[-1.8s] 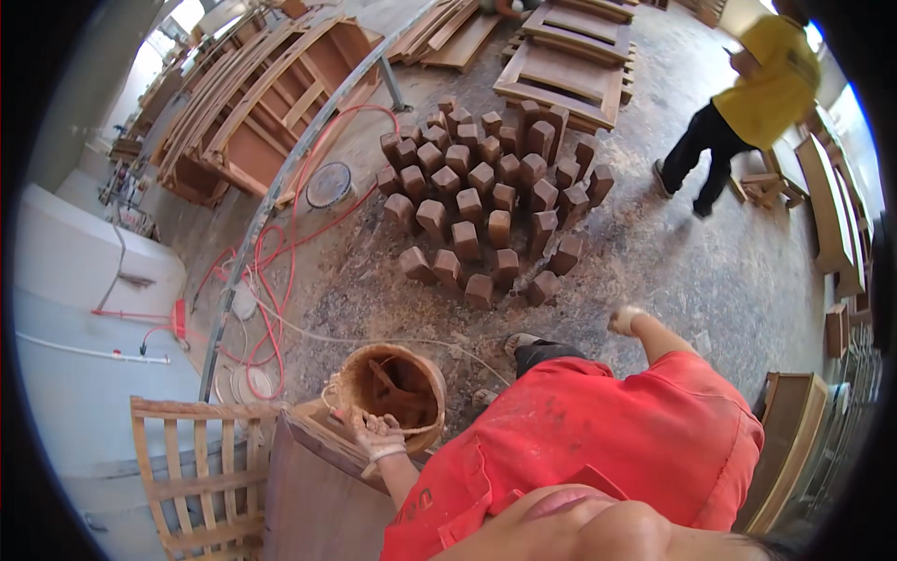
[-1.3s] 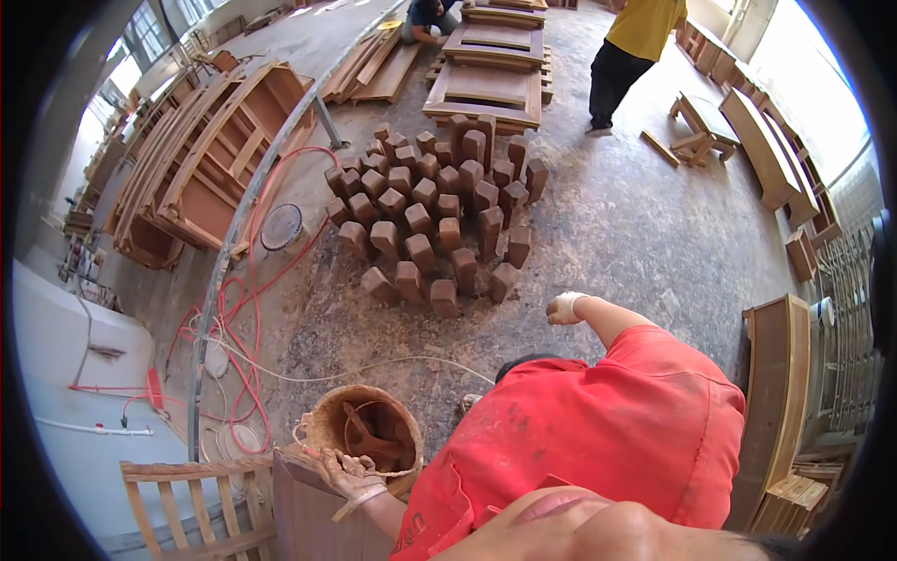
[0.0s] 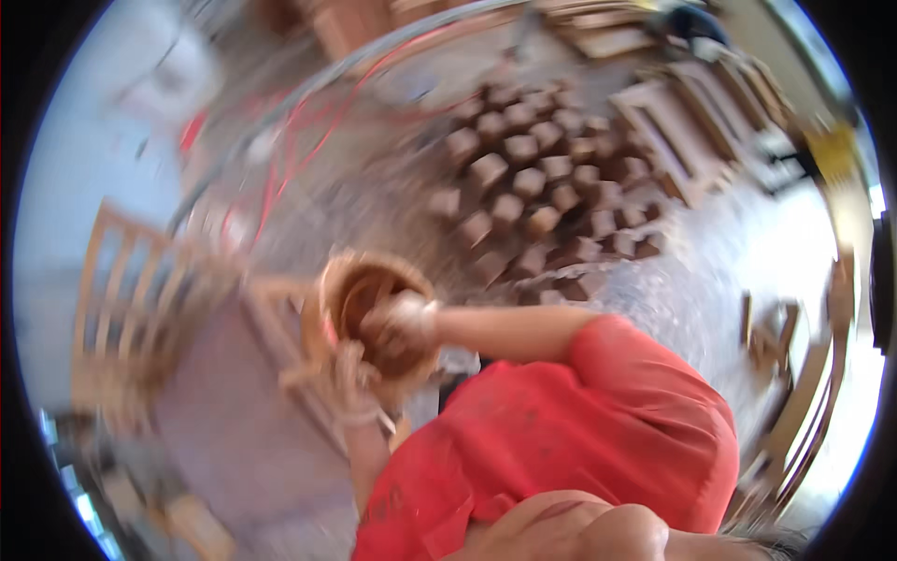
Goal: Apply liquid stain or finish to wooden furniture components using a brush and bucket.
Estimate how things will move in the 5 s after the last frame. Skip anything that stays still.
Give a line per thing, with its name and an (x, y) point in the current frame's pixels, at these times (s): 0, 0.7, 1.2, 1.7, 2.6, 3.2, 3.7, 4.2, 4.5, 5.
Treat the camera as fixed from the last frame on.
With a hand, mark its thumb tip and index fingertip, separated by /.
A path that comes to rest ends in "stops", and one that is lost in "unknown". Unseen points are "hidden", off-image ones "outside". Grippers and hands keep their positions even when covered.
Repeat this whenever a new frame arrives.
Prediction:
stain-coated bucket: (376, 323) (417, 339) (400, 320) (430, 292) (419, 324) (390, 368) (353, 408) (335, 411) (338, 402) (364, 430)
wide wooden-handled brush: hidden hidden (402, 322) (408, 325) (420, 329) (394, 278) hidden hidden hidden (364, 403)
left hand: (356, 362)/(340, 337) (378, 353)/(386, 337) (356, 312)/(348, 285) (437, 252)/(442, 240) (384, 306)/(388, 297) (396, 412)/(383, 380) (370, 428)/(370, 412) (354, 415)/(357, 403) (349, 412)/(355, 403) (376, 438)/(380, 429)
right hand: (372, 320)/(375, 325) (385, 262)/(381, 267) (584, 274)/(582, 269) outside (547, 346)/(541, 326) (368, 294)/(382, 292) (381, 327)/(394, 338) (340, 378)/(345, 363) (358, 383)/(353, 371) (354, 382)/(352, 381)

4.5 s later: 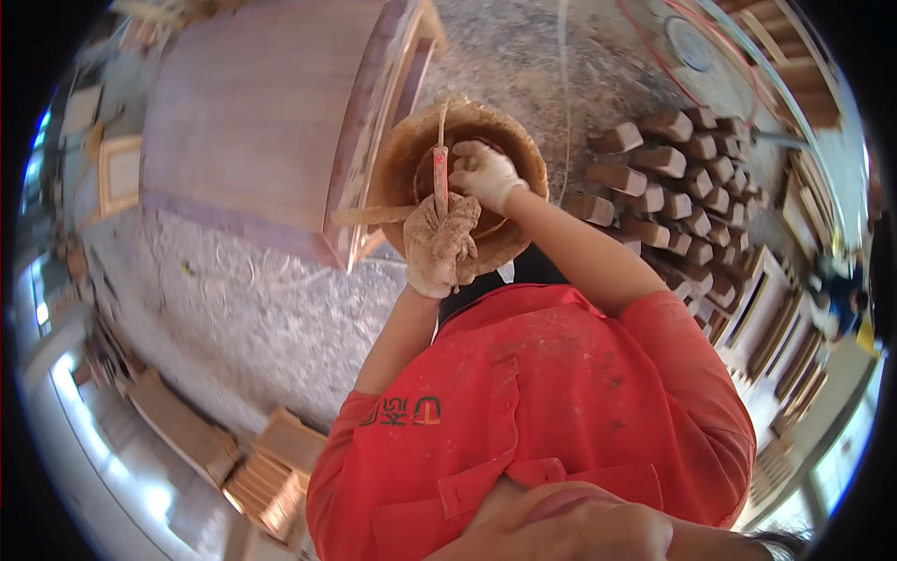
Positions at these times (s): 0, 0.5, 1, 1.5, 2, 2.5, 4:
stain-coated bucket: (457, 187) (441, 237) (393, 340) (376, 365) (411, 293) (418, 308) (383, 280)
wide wooden-handled brush: hidden (453, 206) (436, 286) (443, 296) (451, 155) (456, 12) (382, 205)
left hand: (460, 209)/(470, 205) (448, 258)/(456, 251) (410, 353)/(416, 347) (391, 375)/(376, 372) (379, 355)/(386, 360) (389, 367)/(386, 366) (375, 290)/(364, 285)
right hand: (455, 179)/(457, 163) (474, 180)/(467, 176) (441, 274)/(437, 271) (439, 289)/(434, 285) (452, 152)/(445, 148) (448, 10)/(442, 9) (382, 208)/(377, 201)

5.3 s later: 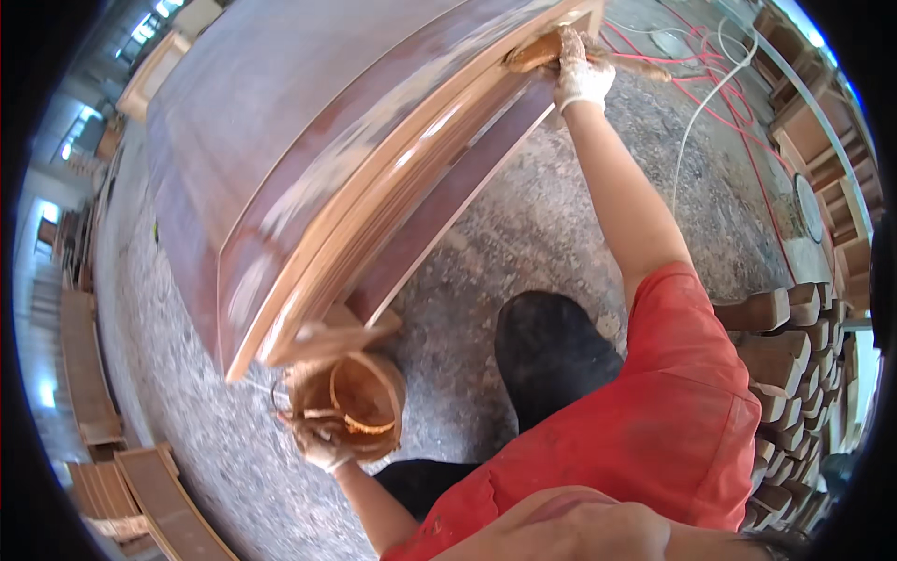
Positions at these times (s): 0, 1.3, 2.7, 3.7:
stain-coated bucket: (350, 404) (325, 414) (330, 416) (328, 399)
wide wooden-handled brush: (568, 52) (344, 357) hidden (309, 356)
left hand: (312, 426)/(295, 411) (292, 397)/(298, 388) (302, 426)/(290, 405) (281, 410)/(265, 390)
right hand: (571, 33)/(566, 40) (351, 368)/(331, 368) (295, 412)/(285, 406) (332, 372)/(343, 364)

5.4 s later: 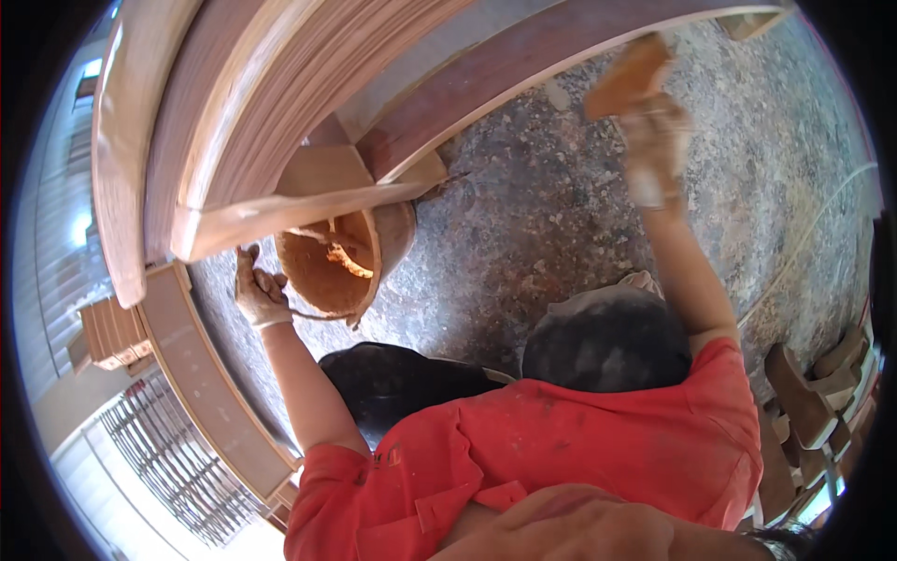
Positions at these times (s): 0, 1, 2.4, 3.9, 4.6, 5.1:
stain-coated bucket: (343, 259) (343, 253) (345, 262) (305, 276) (309, 283) (338, 256)
wide wooden-handled brush: (638, 87) (767, 59) (472, 162) (310, 260) (342, 246) (541, 204)
left hand: (239, 256)/(251, 248) (234, 263)/(247, 262) (244, 267)/(252, 258) (266, 280)/(264, 261) (259, 287)/(261, 267) (260, 259)/(262, 242)
right hand: (669, 183)/(660, 124) (749, 55)/(749, 48) (463, 155)/(461, 154) (309, 256)/(301, 247) (342, 239)/(340, 223) (578, 174)/(557, 170)

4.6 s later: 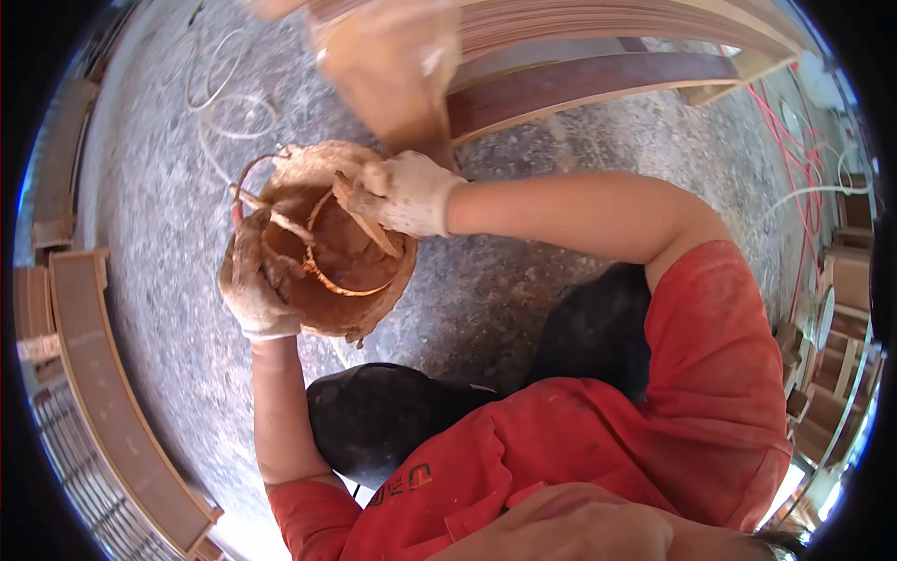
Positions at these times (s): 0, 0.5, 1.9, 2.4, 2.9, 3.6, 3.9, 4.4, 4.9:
stain-coated bucket: (334, 241) (346, 230) (318, 257) (322, 258) (321, 263) (318, 259) (320, 260) (320, 256) (329, 248)
wide wooden-handled brush: (364, 215) (561, 205) (740, 108) (767, 115) (758, 111) (683, 110) (686, 113) (672, 113) (736, 126)
left hand: (264, 233)/(268, 210) (256, 209)/(260, 191) (208, 224)/(218, 233) (200, 239)/(213, 241) (201, 246)/(213, 241) (203, 239)/(213, 236) (206, 238)/(215, 236) (209, 224)/(218, 226) (219, 217)/(224, 223)
right hand: (371, 204)/(366, 190) (592, 185)/(574, 180) (755, 114)/(749, 110) (775, 99)/(770, 84) (751, 120)/(753, 114) (686, 112)/(682, 106) (687, 103)/(686, 99) (677, 107)/(678, 105) (737, 115)/(737, 111)

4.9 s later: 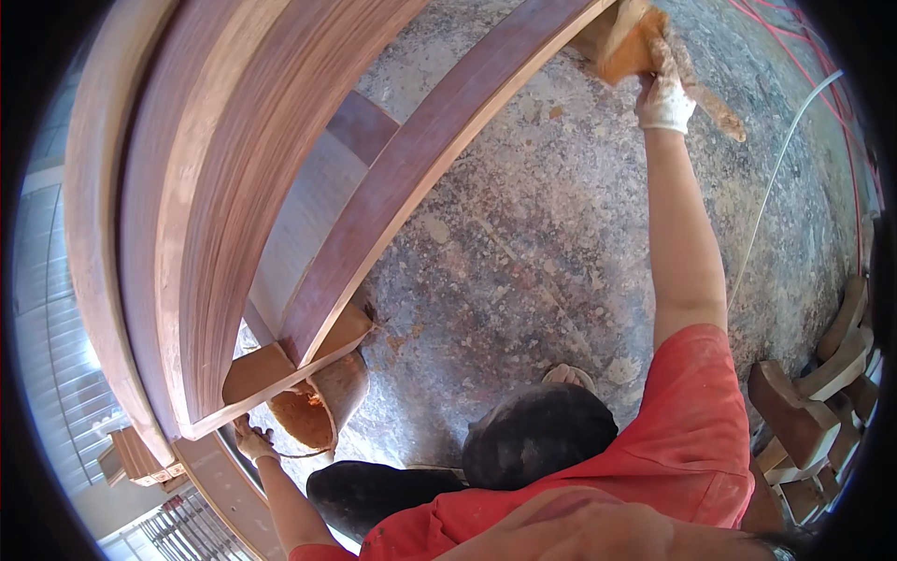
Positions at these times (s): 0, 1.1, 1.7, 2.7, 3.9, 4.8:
stain-coated bucket: (317, 403) (294, 416) (273, 428) (240, 549) hidden (122, 459)
wide wooden-handled brush: (659, 63) (228, 391) (305, 455) (260, 560) (69, 276) (125, 232)
left hand: (240, 416)/(245, 415) (244, 407)/(249, 402) (250, 425)/(249, 415) (239, 559)/(247, 559) (159, 512)/(157, 509) (121, 471)/(121, 470)
right hand: (645, 48)/(649, 35) (223, 395)/(210, 365) (315, 459)/(298, 455) outside (62, 277)/(74, 263) (111, 212)/(132, 209)

